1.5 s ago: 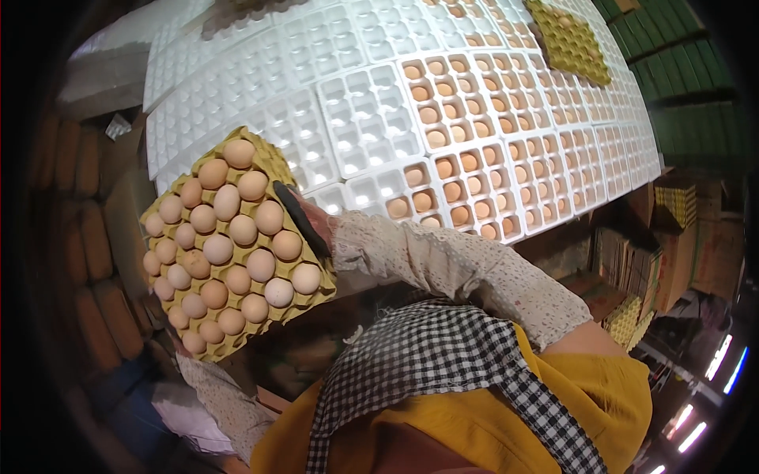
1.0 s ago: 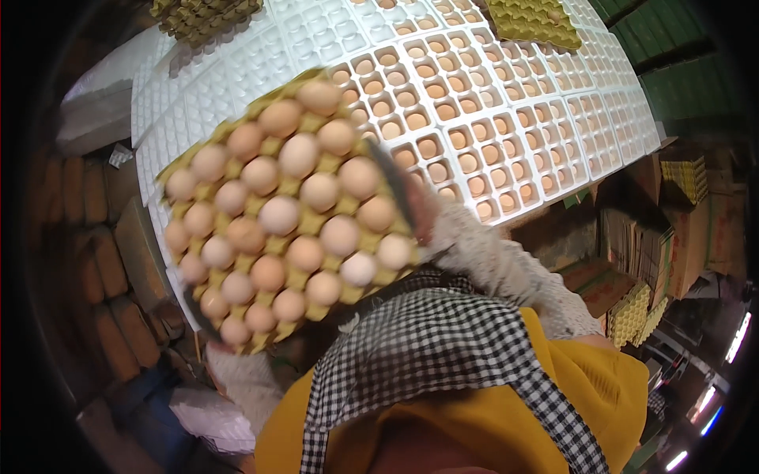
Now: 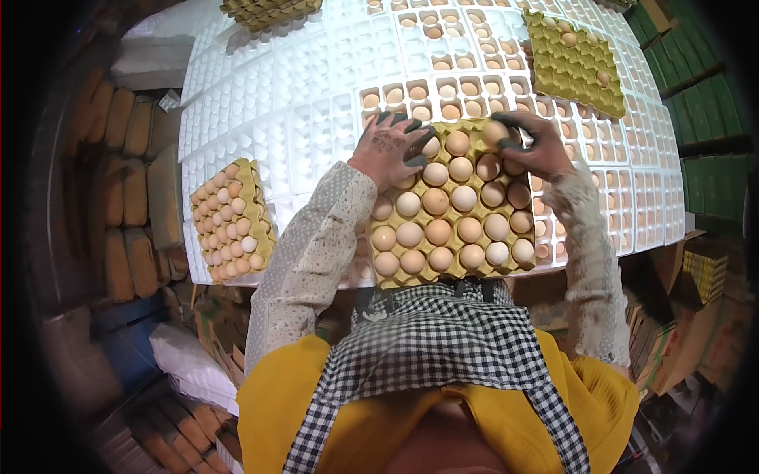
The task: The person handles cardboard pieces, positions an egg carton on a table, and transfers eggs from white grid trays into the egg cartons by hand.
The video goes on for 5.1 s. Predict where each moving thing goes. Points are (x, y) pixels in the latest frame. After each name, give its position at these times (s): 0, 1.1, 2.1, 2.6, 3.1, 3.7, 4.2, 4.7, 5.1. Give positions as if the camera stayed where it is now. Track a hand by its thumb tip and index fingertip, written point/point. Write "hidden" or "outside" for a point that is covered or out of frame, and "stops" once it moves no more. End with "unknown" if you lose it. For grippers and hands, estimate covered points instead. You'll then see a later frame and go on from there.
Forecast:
pale egg: (489, 167) (489, 167) (489, 167) (489, 167) (494, 168) (516, 143) (556, 59) stops
light brown egg: (515, 164) (515, 164) (515, 164) (515, 164) (515, 164) (515, 164) (515, 164) (535, 153) hidden
pale egg: (435, 174) (435, 174) (435, 174) (435, 174) (437, 173) (439, 171) (399, 130) (406, 177) (343, 114)
left hand: (420, 167)/(422, 130) (373, 194)/(366, 164) (384, 55)/(382, 41) (387, 66)/(383, 50) (460, 186)/(464, 146) (441, 186)/(428, 162) (383, 133)/(397, 123) (399, 196)/(398, 170) (338, 119)/(340, 112)
right hand: (507, 147)/(497, 111) (505, 144)/(527, 138) (412, 38)/(414, 21) (512, 30)/(513, 25) (495, 178)/(484, 143) (532, 149)/(522, 136) (562, 90)/(565, 86) (544, 150)/(532, 143) (479, 205)/(471, 168)

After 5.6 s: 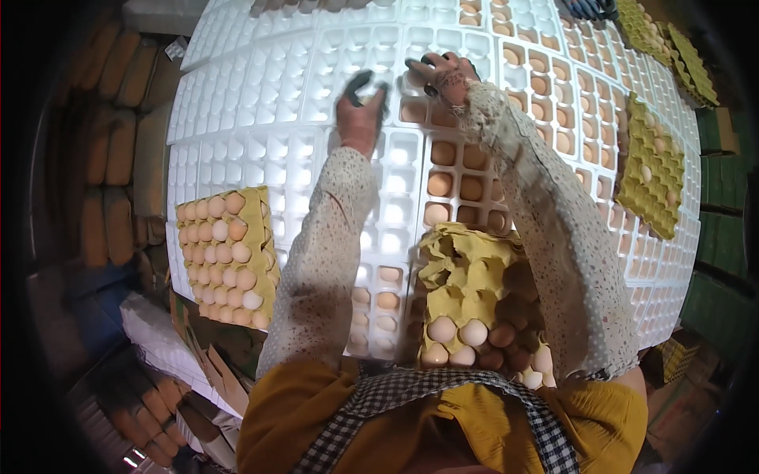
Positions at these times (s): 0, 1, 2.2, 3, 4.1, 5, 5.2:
pale egg: (473, 333) (414, 310) hidden hidden hidden hidden hidden
light brown egg: (464, 358) (464, 358) (464, 358) (464, 358) (464, 358) (468, 371) (443, 358)
left hand: (382, 91)/(372, 78) (421, 338)/(424, 289) (382, 288)/(377, 254) (323, 81)/(320, 63) (431, 304)/(442, 274) (460, 391)/(475, 350) (442, 383)/(457, 356)
right hand: (429, 89)/(414, 68) (590, 342)/(601, 313) (502, 373)/(492, 352) (360, 79)/(371, 56) (530, 359)/(545, 334) (548, 356)/(556, 330) (550, 354)/(547, 325)

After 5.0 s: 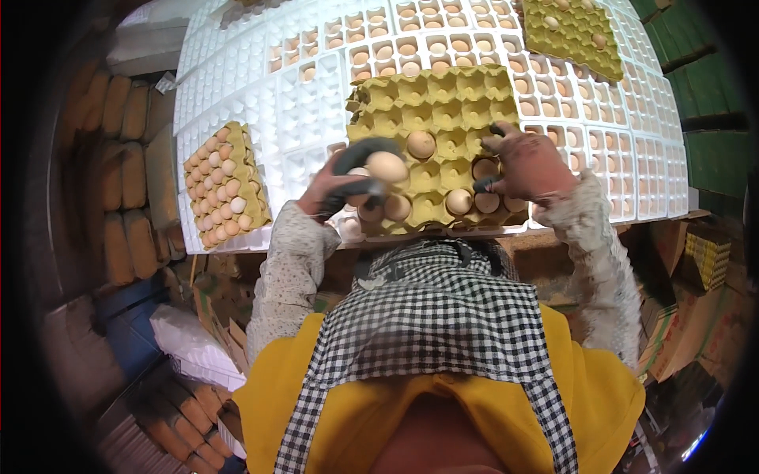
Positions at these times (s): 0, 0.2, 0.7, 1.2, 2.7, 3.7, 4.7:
speckled brown egg: (420, 145) (420, 145) (420, 145) (420, 145) (420, 145) (420, 145) (491, 69)
light brown egg: (385, 167) (369, 172) (328, 148) hidden hidden hidden hidden
light brown egg: (397, 207) (400, 205) (361, 151) hidden hidden hidden hidden
left hand: (381, 187)/(394, 155) (379, 206)/(387, 175) (354, 165)/(345, 140) (309, 86)/(301, 71) (507, 186)/(495, 157) (302, 132)/(290, 116) (375, 178)/(362, 141)
right hand: (498, 176)/(498, 150) (506, 181)/(491, 152) (481, 218)/(472, 185) (328, 67)/(326, 53) (544, 222)/(549, 186) (322, 130)/(330, 109) (512, 93)/(511, 72)

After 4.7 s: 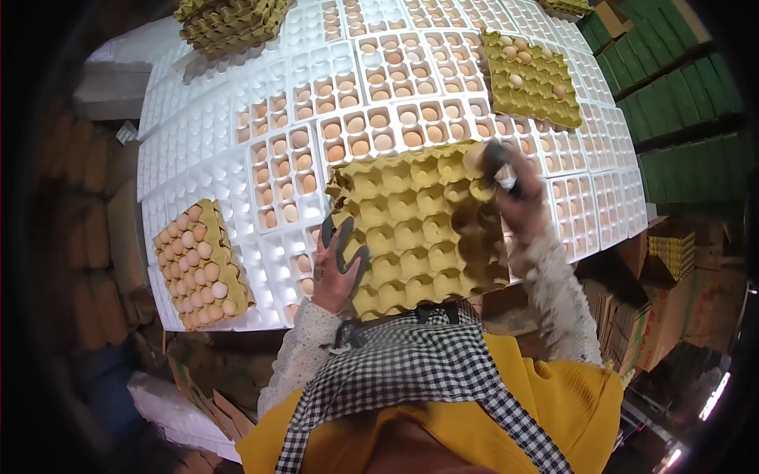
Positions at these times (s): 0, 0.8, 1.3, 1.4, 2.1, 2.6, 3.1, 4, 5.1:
yellow cardboard egg tray: (421, 231) (543, 179) (549, 208) stops
pale egg: hidden (380, 254) (372, 250) (369, 244) hidden hidden hidden hidden hidden
light brown egg: hidden (460, 157) (460, 157) (460, 157) (460, 157) (460, 157) (460, 157) (460, 157) (495, 123)
left hand: (361, 261)/(346, 226) (353, 251)/(343, 220) (380, 259)/(361, 235) (366, 252)/(355, 231) (364, 218)/(360, 187) (319, 269)/(303, 249) (285, 256)/(262, 238) (283, 287)/(278, 278) (412, 203)/(407, 176)
right hand: (495, 181)/(496, 161) (590, 226)/(591, 213) (438, 241)/(439, 211) (413, 229)/(413, 203) (397, 206)/(395, 189) (412, 176)/(393, 154) (315, 240)/(306, 223) (315, 281)/(293, 256) (493, 127)/(481, 107)

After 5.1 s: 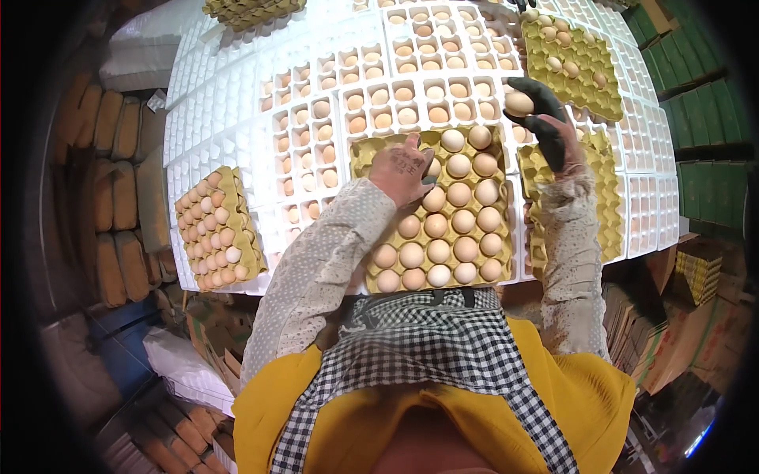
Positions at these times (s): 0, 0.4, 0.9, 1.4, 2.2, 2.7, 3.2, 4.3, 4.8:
pale egg: (452, 140) (452, 142) (364, 263) hidden hidden hidden hidden hidden hidden
pale egg: (486, 192) (486, 192) hidden hidden hidden (547, 178) (539, 193) (270, 152) hidden
light brown egg: hidden hidden hidden hidden hidden (433, 193) (449, 187) (259, 126) (243, 139)
left hand: (427, 183)/(423, 155) (448, 148)/(440, 121) (368, 279)/(349, 249) (277, 296)/(259, 281) (277, 307)/(268, 288) (433, 205)/(439, 180) (441, 195)/(444, 174) (259, 133)/(253, 127) (229, 143)/(231, 127)
right hand: (514, 108)/(502, 85) (509, 132)/(504, 120) (502, 167)/(514, 152) (297, 245)/(277, 234) (346, 186)/(358, 155) (562, 168)/(544, 161) (552, 214)/(546, 188) (262, 170)/(269, 148) (255, 148)/(251, 137)

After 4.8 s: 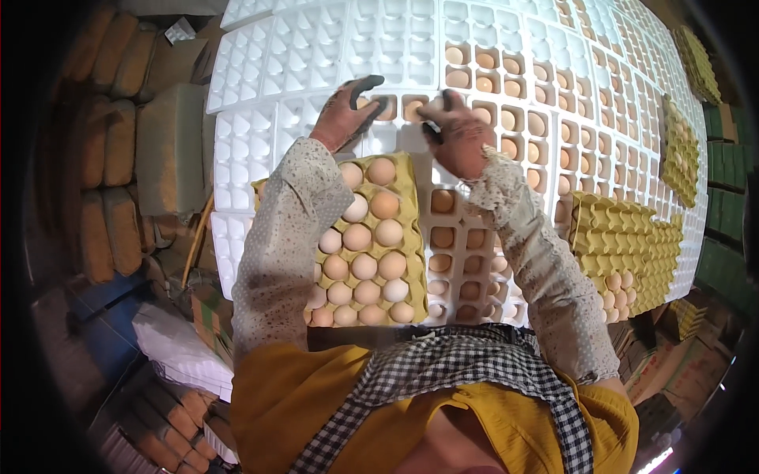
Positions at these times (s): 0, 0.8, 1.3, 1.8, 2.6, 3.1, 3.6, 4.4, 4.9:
light brown egg: hidden hidden hidden hidden hidden hidden hidden (645, 310) (623, 332)
left hand: (390, 107)/(392, 83) (450, 176)/(456, 152) (599, 297)/(614, 273) (609, 281)/(597, 280) (360, 77)/(338, 73) (381, 44)/(379, 22) (369, 86)/(382, 72) (585, 305)/(599, 287) (576, 308)/(579, 282)
right hand: (436, 132)/(428, 112) (527, 129)/(528, 117) (617, 276)/(626, 259) (616, 296)/(626, 276) (484, 171)/(488, 142) (424, 80)/(419, 59) (458, 131)/(454, 118) (640, 318)/(648, 301) (613, 333)/(622, 314)

